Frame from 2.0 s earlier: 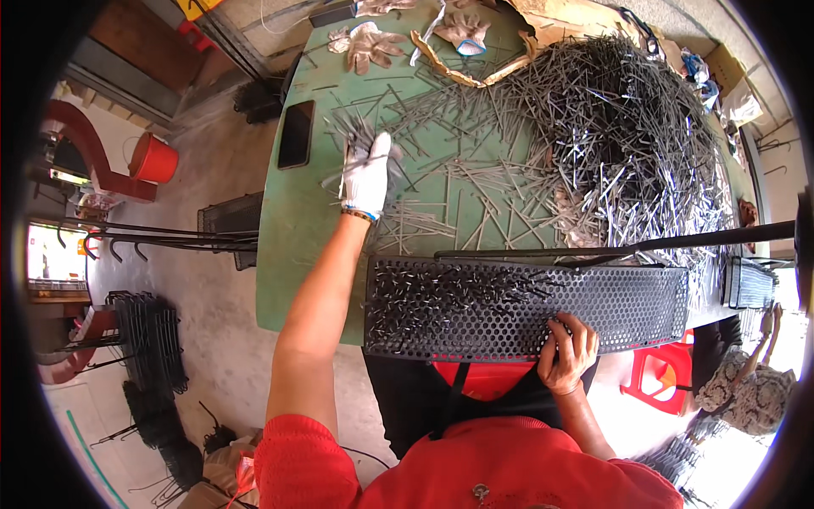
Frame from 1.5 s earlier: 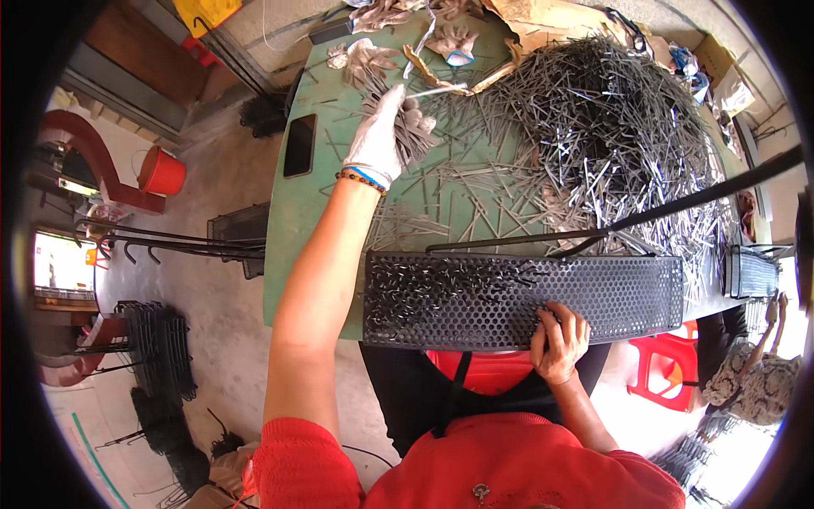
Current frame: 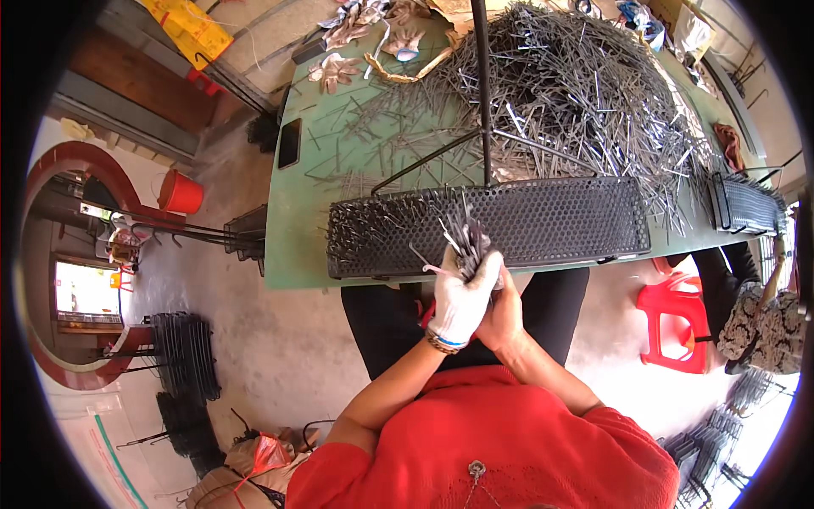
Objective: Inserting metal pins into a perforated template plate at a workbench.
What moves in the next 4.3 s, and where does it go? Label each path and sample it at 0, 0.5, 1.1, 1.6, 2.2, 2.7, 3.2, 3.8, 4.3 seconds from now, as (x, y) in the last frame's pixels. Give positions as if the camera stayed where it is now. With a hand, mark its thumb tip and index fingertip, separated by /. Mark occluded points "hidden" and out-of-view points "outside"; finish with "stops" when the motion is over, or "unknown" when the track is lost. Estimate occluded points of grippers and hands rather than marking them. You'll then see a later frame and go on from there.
bundle of metal pins: (468, 248) (453, 262) (420, 314) (460, 294) (468, 298) stops
thin metal pin: hidden hidden (425, 254) (494, 222) (490, 185) (477, 186) (477, 189) (474, 186) (466, 193)
left hand: (491, 258)/(480, 241) (475, 269)/(474, 261) (437, 317)/(445, 313) (475, 284)/(480, 293) (457, 273)/(484, 290) (447, 270)/(483, 286) (458, 271)/(485, 300) (485, 292)/(488, 295) (484, 292)/(486, 302)
right hand: (502, 257)/(466, 250) (494, 277)/(478, 271) (456, 287)/(438, 273) (521, 224)/(519, 207) (509, 178)/(508, 164) (487, 171)/(486, 160) (484, 172)/(487, 164) (481, 168)/(484, 158) (474, 179)/(475, 169)

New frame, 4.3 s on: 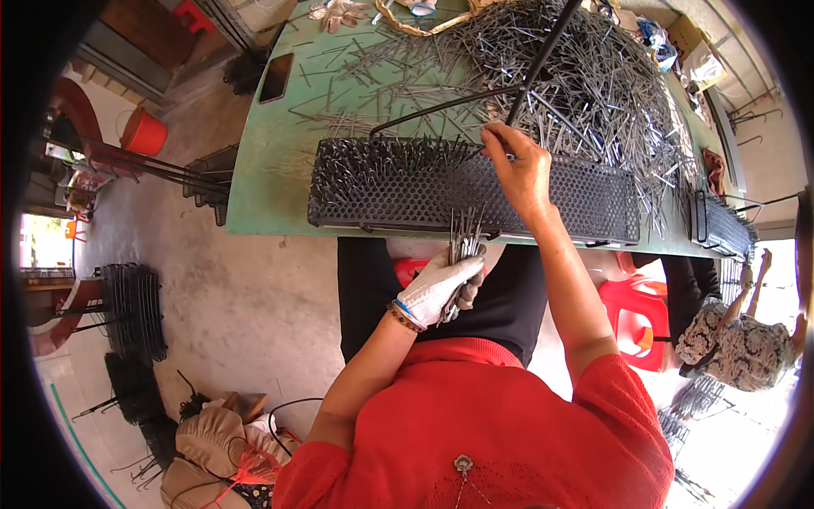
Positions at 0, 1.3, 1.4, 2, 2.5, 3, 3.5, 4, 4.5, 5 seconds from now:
thin metal pin: hidden hidden hidden hidden hidden (482, 218) (494, 147) (473, 148) (463, 149) hidden
right hand: (487, 139)/(490, 128) (492, 137)/(489, 124) (490, 136)/(488, 124) (483, 142)/(483, 130) (480, 191)/(481, 189) (487, 192)/(481, 197) (509, 138)/(509, 130) (482, 140)/(485, 130) (472, 147)/(478, 138) (472, 155)/(477, 144)

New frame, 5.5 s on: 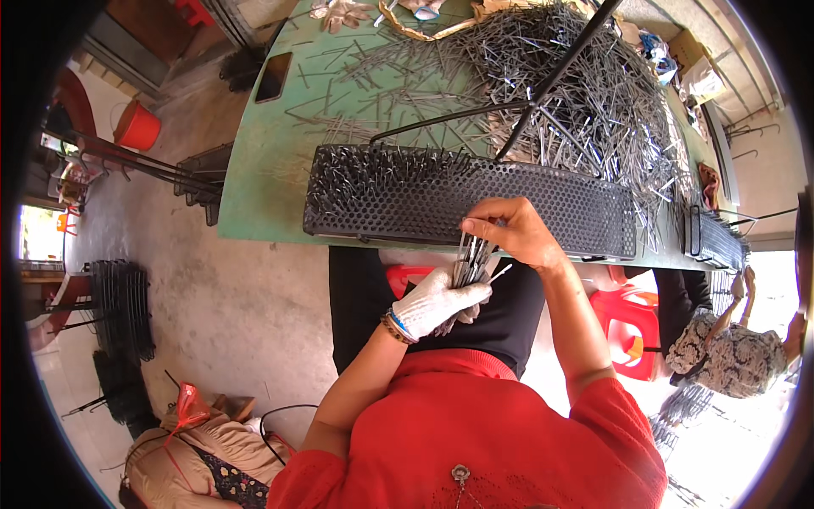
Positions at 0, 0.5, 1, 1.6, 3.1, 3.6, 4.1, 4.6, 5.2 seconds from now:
thin metal pin: (462, 246) (506, 158) (498, 164) hidden hidden hidden hidden hidden hidden
left hand: (485, 289)/(487, 289) (482, 270)/(487, 271) (480, 271)/(485, 275) (479, 268)/(487, 270) (483, 271)/(490, 273) (482, 272)/(490, 274) (481, 270)/(486, 274) (483, 271)/(489, 274) (485, 277)/(491, 272)
right hand: (466, 228)/(467, 222) (526, 152)/(529, 145) (512, 157)/(516, 151) (493, 194)/(494, 187) (512, 157)/(515, 148) (506, 161)/(509, 153) (502, 169)/(503, 156) (497, 173)/(501, 158) (500, 202)/(495, 204)

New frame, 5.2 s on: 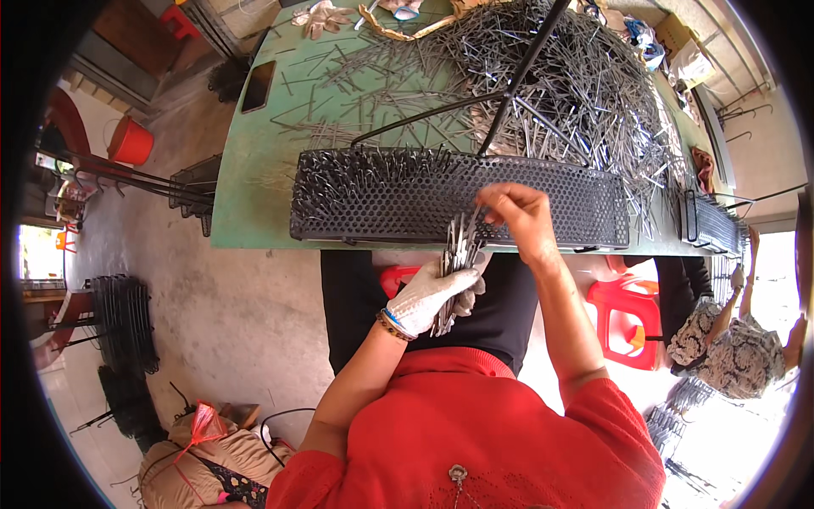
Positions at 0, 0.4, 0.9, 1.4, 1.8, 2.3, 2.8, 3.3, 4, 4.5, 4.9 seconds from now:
thin metal pin: (474, 223) (481, 160) (474, 164) (473, 162) hidden hidden hidden hidden hidden hidden hidden
thin metal pin: hidden hidden hidden hidden (451, 234) (501, 195) (490, 154) (478, 160) hidden hidden hidden
thin metal pin: hidden hidden hidden hidden hidden hidden hidden hidden hidden (504, 196) (506, 155)
left hand: (474, 273)/(480, 268) (464, 269)/(474, 267) (465, 269)/(470, 273) (459, 266)/(470, 267) (462, 273)/(468, 274) (464, 265)/(469, 269) (467, 270)/(471, 264) (466, 266)/(471, 265) (465, 262)/(473, 267) stops
right hand: (484, 197)/(479, 199) (493, 154)/(501, 137) (483, 162)/(484, 147) (483, 164)/(485, 149) (459, 223)/(457, 220) (525, 172)/(518, 168) (506, 144)/(507, 135) (490, 156)/(493, 144) (491, 174)/(497, 162) (526, 175)/(519, 174) (525, 149)/(528, 144)

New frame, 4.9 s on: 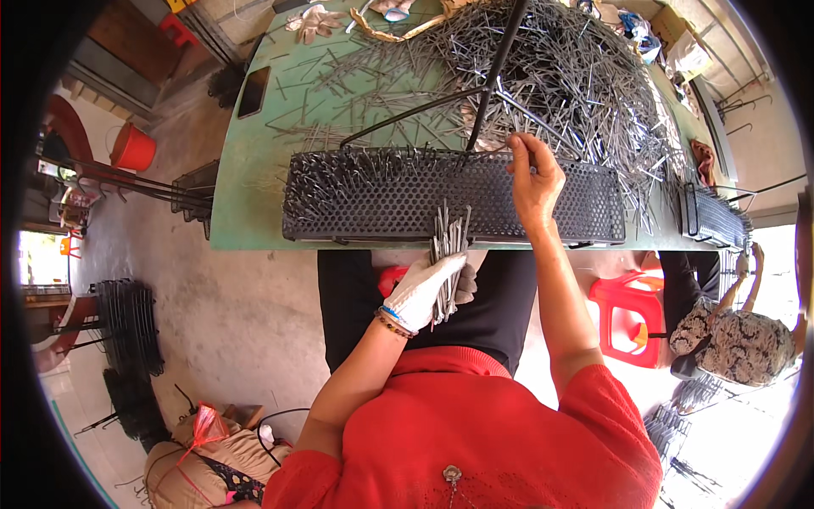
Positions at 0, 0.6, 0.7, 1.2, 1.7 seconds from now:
thin metal pin: (493, 151) (469, 159) (472, 157) hidden hidden
thin metal pin: hidden hidden hidden (491, 182) (482, 154)
right hand: (513, 144)/(515, 139) (481, 154)/(484, 144) (483, 160)/(488, 150) (503, 162)/(500, 160) (491, 143)/(493, 134)

